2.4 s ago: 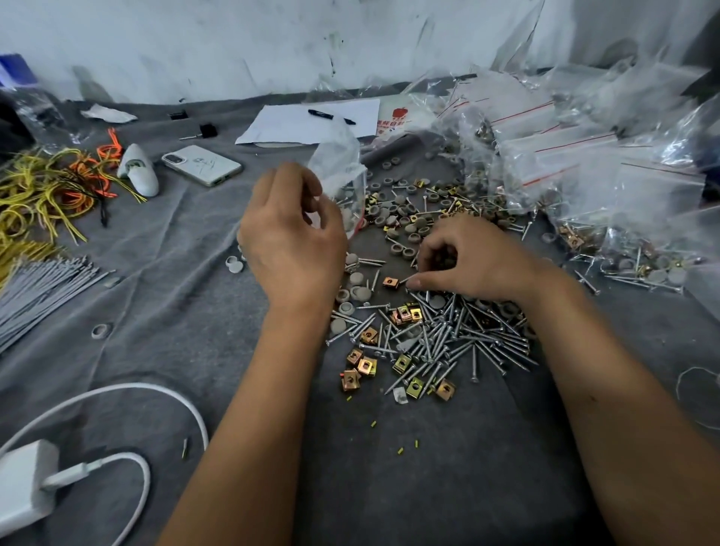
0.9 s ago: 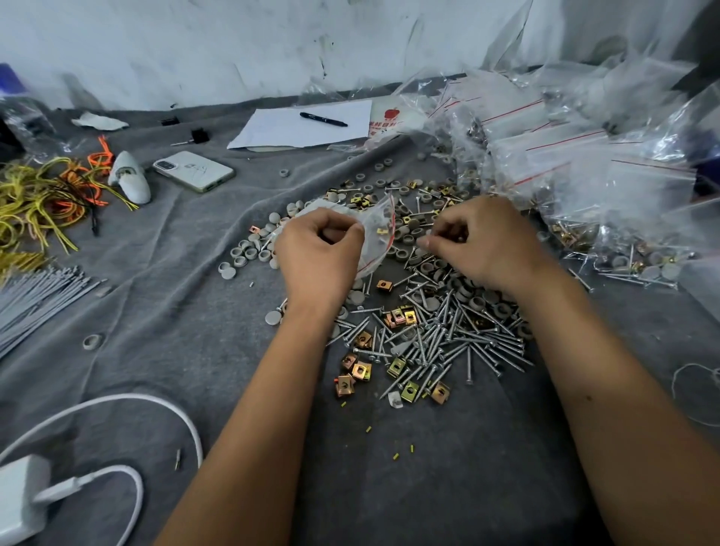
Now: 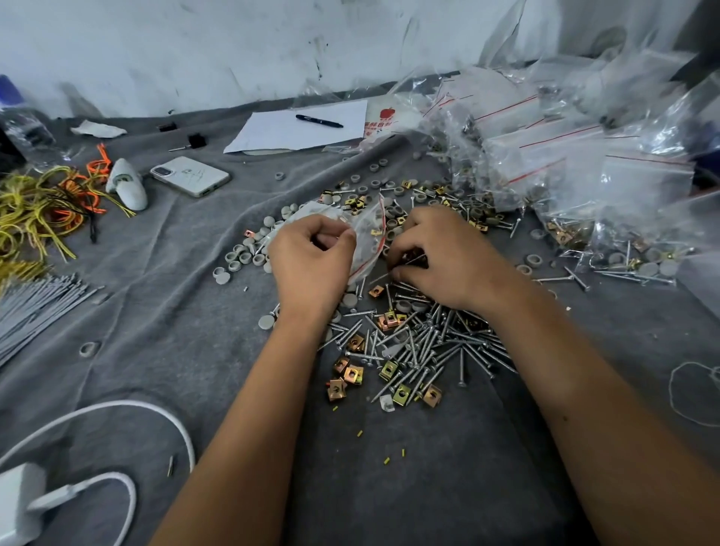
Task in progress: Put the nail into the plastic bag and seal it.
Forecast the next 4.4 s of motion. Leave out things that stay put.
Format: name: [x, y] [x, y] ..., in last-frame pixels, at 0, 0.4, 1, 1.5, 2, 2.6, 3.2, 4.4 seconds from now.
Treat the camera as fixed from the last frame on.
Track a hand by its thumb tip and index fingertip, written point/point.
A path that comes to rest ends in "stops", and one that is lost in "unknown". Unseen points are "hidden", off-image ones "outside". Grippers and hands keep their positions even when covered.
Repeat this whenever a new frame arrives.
clear zip bag with red strip: [356, 231] [357, 230] [355, 228] [354, 230] [348, 223] [352, 216] [353, 226] [349, 222]
left hand: [348, 233]/[353, 235] [358, 236]/[365, 236] [349, 230]/[354, 231] [347, 230]/[352, 234] [362, 238]/[367, 239] [335, 220]/[340, 223] [356, 232]/[357, 238] [356, 228]/[358, 233]
right hand: [387, 270]/[384, 261] [392, 223]/[388, 212] [392, 237]/[400, 235] [390, 261]/[391, 257] [388, 245]/[379, 232] [389, 277]/[398, 266] [378, 302]/[384, 286] [388, 235]/[394, 230]

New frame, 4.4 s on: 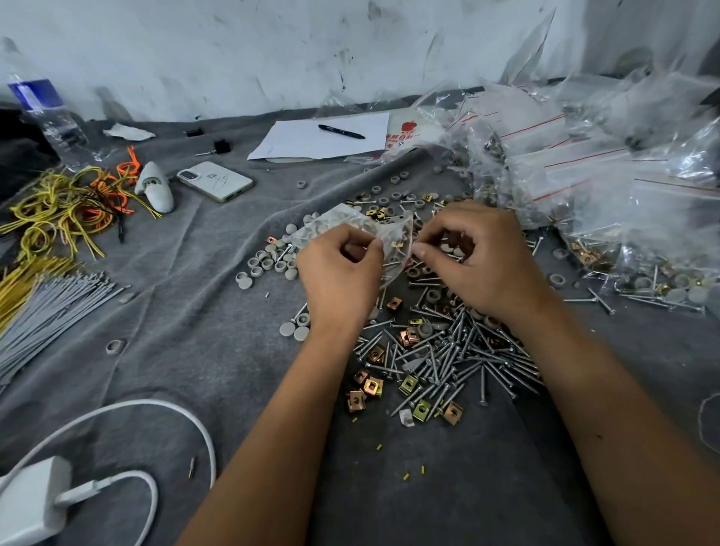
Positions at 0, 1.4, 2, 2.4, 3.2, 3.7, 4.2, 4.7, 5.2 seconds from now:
clear zip bag with red strip: [374, 234] [374, 235] [358, 227] [360, 232] [367, 239] stops
left hand: [379, 240]/[382, 246] [388, 247]/[391, 253] [342, 226]/[347, 229] [348, 235]/[352, 239] [359, 232]/[363, 239] [353, 230]/[354, 237] [377, 243]/[375, 249] [354, 228]/[358, 234] [355, 231]/[357, 237]
right hand: [412, 249]/[418, 244] [406, 258]/[409, 235] [382, 275]/[385, 261] [378, 286]/[379, 268] [386, 259]/[391, 249] [382, 310]/[374, 299] [394, 257]/[398, 245] [374, 272]/[378, 262] [372, 272]/[371, 273]

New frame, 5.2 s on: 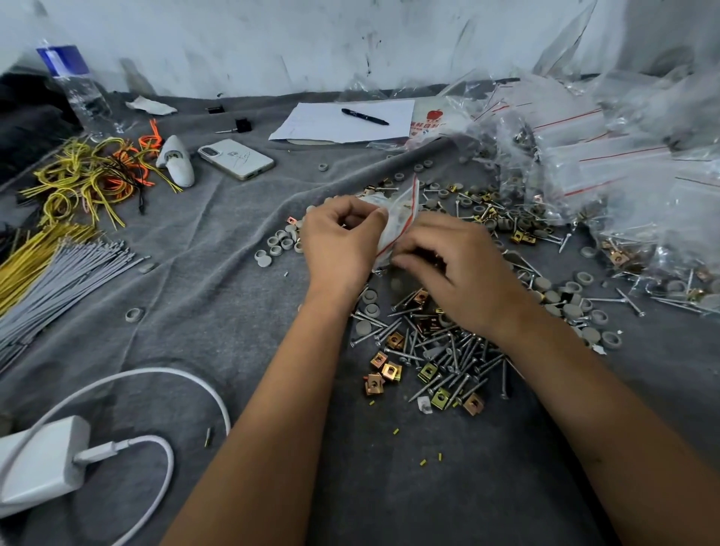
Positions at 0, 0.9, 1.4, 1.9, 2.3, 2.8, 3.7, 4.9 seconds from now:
clear zip bag with red strip: [393, 218] [397, 223] [404, 225] [406, 224] [406, 223] [413, 225] stops
left hand: [380, 214]/[383, 221] [393, 222]/[395, 229] [391, 219]/[394, 226] [393, 219]/[395, 227] [407, 232]/[410, 238] [398, 224]/[400, 234] [412, 230]/[415, 236] [403, 220]/[406, 227]
right hand: [396, 256]/[395, 258] [415, 235]/[418, 227] [424, 272]/[427, 266] [434, 313]/[434, 307] [433, 237]/[435, 226] [457, 296]/[458, 286] [447, 226]/[447, 209] [432, 301]/[434, 290]

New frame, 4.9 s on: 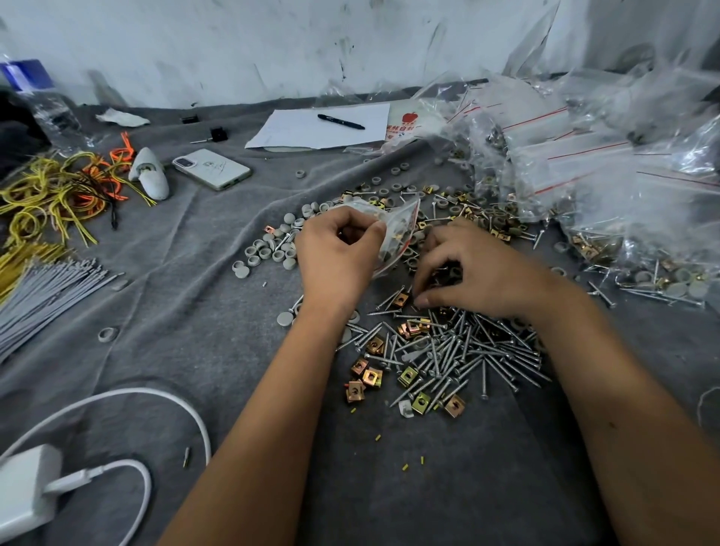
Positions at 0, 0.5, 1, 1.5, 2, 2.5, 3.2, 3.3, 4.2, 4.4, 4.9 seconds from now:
left hand: [379, 225]/[381, 232] [390, 235]/[393, 242] [383, 230]/[385, 239] [384, 230]/[387, 239] [384, 231]/[388, 240] [386, 231]/[389, 241] [381, 228]/[385, 239] [383, 230]/[386, 239] [379, 227]/[381, 238] [381, 228]/[383, 239] [402, 236]/[403, 245]
right hand: [411, 304]/[412, 293] [413, 245]/[410, 232] [438, 304]/[435, 298] [434, 313]/[441, 312] [436, 295]/[445, 295] [445, 252]/[452, 250] [422, 280]/[424, 275] [429, 270]/[427, 272] [443, 294]/[444, 285] [440, 294]/[447, 288] [419, 237]/[419, 225]

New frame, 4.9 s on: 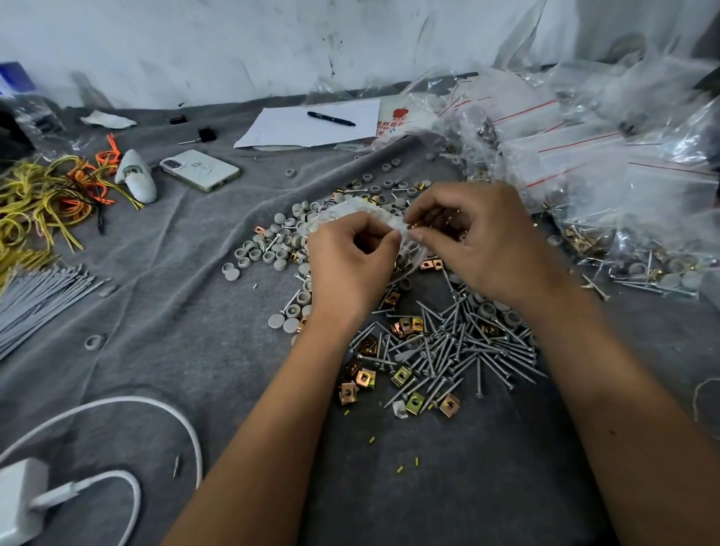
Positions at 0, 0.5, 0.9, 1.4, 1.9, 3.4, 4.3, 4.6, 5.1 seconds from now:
clear zip bag with red strip: [378, 222] [391, 229] [391, 230] [389, 226] [373, 220] [399, 227] [390, 226] [380, 225] [378, 222]
left hand: [394, 234]/[395, 242] [385, 229]/[389, 236] [380, 227]/[385, 235] [380, 227]/[384, 238] [388, 229]/[389, 237] [393, 228]/[396, 239] [381, 225]/[383, 234] [370, 223]/[376, 228] [365, 219]/[373, 223]
right hand: [410, 234]/[409, 222] [420, 220]/[423, 207] [431, 264]/[433, 253] [415, 237]/[417, 232] [405, 238]/[403, 233] [471, 205]/[468, 194] [445, 233]/[451, 231] [440, 221]/[442, 216] [416, 214]/[411, 212]

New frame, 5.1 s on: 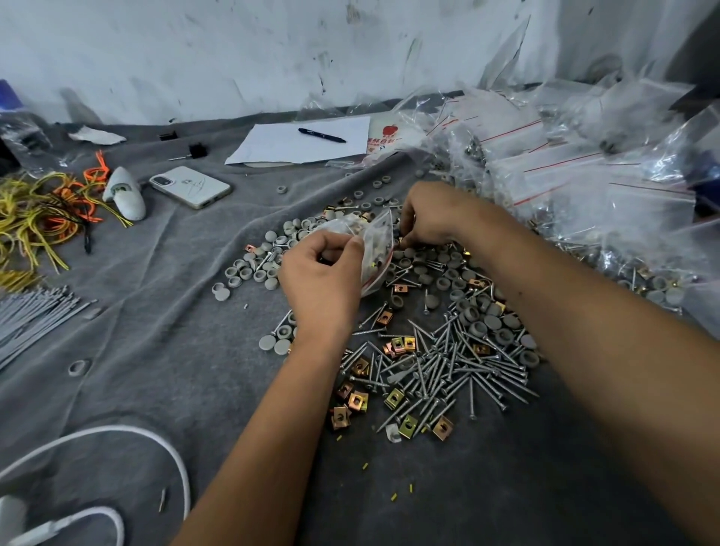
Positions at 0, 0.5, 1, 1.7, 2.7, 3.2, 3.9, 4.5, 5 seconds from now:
clear zip bag with red strip: [369, 242] [368, 244] [370, 245] [371, 244] [392, 257] [434, 225] [383, 241] [422, 272] [420, 284]
left hand: [356, 239]/[364, 244] [357, 237]/[364, 246] [358, 238]/[364, 246] [361, 240]/[367, 246] [389, 242]/[392, 253] [408, 241]/[427, 244] [343, 228]/[366, 249] [378, 250]/[418, 256] [388, 255]/[413, 263]
right hand: [406, 231]/[402, 229] [412, 251]/[420, 243] [437, 247]/[440, 246] [437, 247]/[436, 244] [411, 257]/[405, 238] [471, 185]/[471, 189] [443, 208]/[412, 226] [434, 236]/[434, 248] [442, 215]/[437, 231]

